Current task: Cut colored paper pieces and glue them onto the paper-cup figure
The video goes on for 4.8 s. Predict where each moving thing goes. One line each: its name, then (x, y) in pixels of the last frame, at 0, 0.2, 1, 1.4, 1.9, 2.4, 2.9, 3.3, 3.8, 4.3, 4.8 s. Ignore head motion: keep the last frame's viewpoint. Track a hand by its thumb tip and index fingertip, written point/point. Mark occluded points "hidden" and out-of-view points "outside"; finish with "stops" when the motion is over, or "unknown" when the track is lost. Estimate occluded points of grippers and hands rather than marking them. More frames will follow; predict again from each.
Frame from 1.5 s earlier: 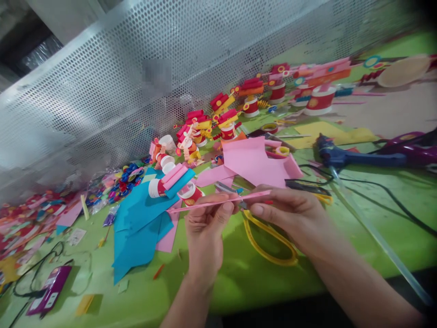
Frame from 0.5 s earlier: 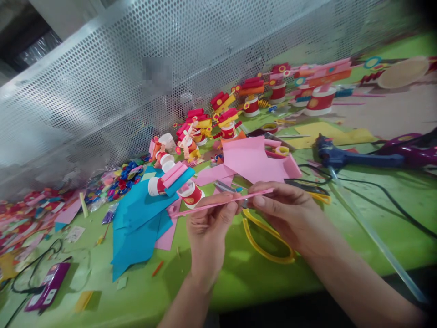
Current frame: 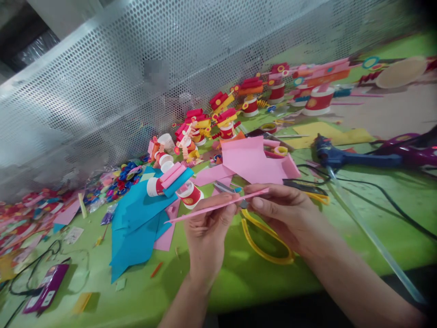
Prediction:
thin pink paper strip: (218, 206) (219, 206) (219, 203) (216, 199) (211, 202) (212, 200) (215, 195) (218, 196) (220, 196) stops
left hand: (234, 205)/(230, 197) (234, 205)/(230, 197) (235, 203)/(229, 197) (227, 196)/(223, 193) (233, 199)/(231, 195) (234, 198)/(236, 192) (223, 195)/(223, 193) (228, 195)/(229, 190) (229, 194)/(223, 188) (221, 194)/(223, 197) (229, 196)/(228, 195)
right hand: (252, 200)/(253, 187) (252, 200)/(253, 187) (252, 195)/(249, 188) (252, 193)/(258, 177) (252, 195)/(247, 196) (244, 198)/(240, 194) (244, 198)/(240, 199) stops

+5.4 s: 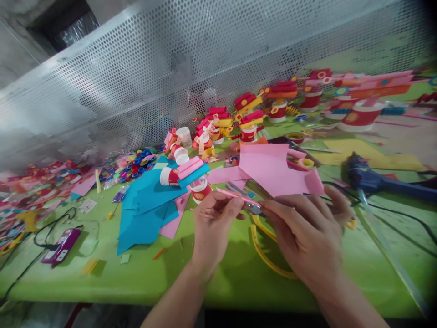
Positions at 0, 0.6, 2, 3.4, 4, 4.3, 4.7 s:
left hand: (242, 196)/(241, 199) (242, 197)/(239, 198) (260, 208)/(254, 210) (257, 204)/(251, 209) (248, 198)/(244, 202) (241, 196)/(244, 202) (255, 202)/(253, 203)

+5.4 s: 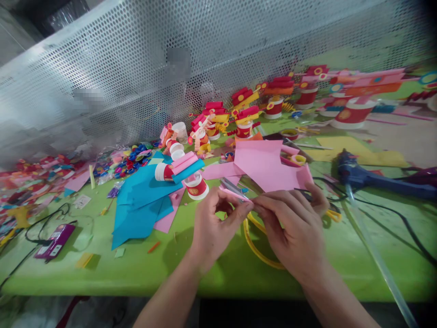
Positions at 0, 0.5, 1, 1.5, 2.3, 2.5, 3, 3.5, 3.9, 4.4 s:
thin pink paper strip: (236, 195) (245, 190) (243, 191) (239, 193) (234, 197) (235, 199) (232, 195) (229, 193) (229, 193) (233, 192)
left hand: (254, 203)/(241, 206) (243, 193)/(249, 200) (256, 206)/(249, 206) (252, 201)/(246, 197) (244, 195)/(244, 205) (235, 191)/(243, 197) (222, 186)/(234, 192) (238, 193)/(240, 194) (239, 193)/(243, 193) (233, 190)/(237, 188)
right hand: (258, 200)/(253, 205) (262, 200)/(259, 205) (259, 199)/(258, 203) (258, 199)/(254, 203) (254, 202)/(250, 208) (255, 202)/(250, 208) (252, 200)/(253, 205) (252, 201)/(255, 201) (255, 201)/(259, 205) (260, 200)/(265, 206)

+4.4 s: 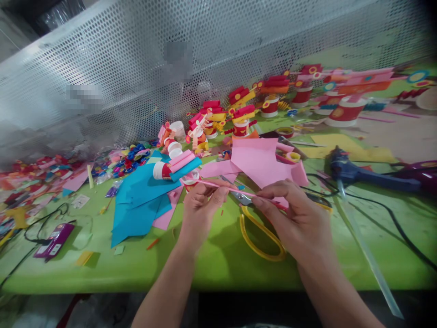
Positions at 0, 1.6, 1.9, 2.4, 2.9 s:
thin pink paper strip: (229, 189) (227, 189) (225, 189) (228, 192) (235, 209)
left hand: (228, 186)/(233, 184) (229, 184)/(232, 194) (223, 181)/(228, 189) (222, 184)/(229, 193) (242, 214)/(250, 217)
right hand: (254, 195)/(259, 201) (251, 195)/(253, 201) (243, 198)/(245, 202) (253, 203)/(254, 209) (259, 220)/(260, 224)

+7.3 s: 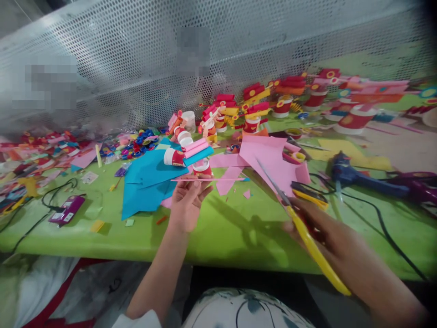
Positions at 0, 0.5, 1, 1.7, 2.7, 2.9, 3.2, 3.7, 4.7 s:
thin pink paper strip: (207, 179) (204, 180) (207, 178) (214, 167) (241, 161) (241, 158) (246, 154) (237, 161) (206, 161)
paper-cup figure with pink and blue rolls: (195, 157) (195, 157) (195, 157) (195, 157) (195, 157) (195, 157) (195, 160) (201, 167) (198, 166)
left hand: (201, 181)/(197, 180) (204, 185)/(200, 184) (203, 180)/(199, 181) (218, 166)/(213, 169) unknown

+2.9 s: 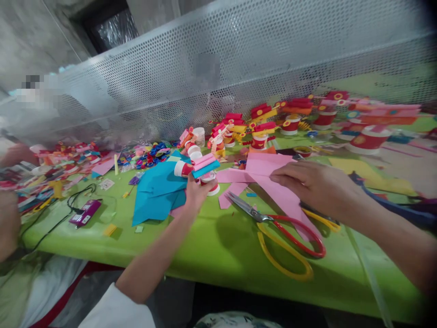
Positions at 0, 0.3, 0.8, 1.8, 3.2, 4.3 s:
thin pink paper strip: (247, 173) (253, 170) (243, 176) (214, 174) (212, 173) hidden
paper-cup figure with pink and blue rolls: (203, 170) (204, 173) (209, 180) stops
left hand: (219, 180)/(206, 170) (218, 187)/(211, 178) (222, 197)/(218, 185) (205, 174)/(204, 170) (200, 170)/(206, 166) (197, 169)/(203, 168)
right hand: (276, 172)/(271, 178) (281, 173)/(274, 178) (269, 176)/(263, 180) (232, 174)/(222, 157) (229, 174)/(221, 162) (286, 233)/(281, 233)

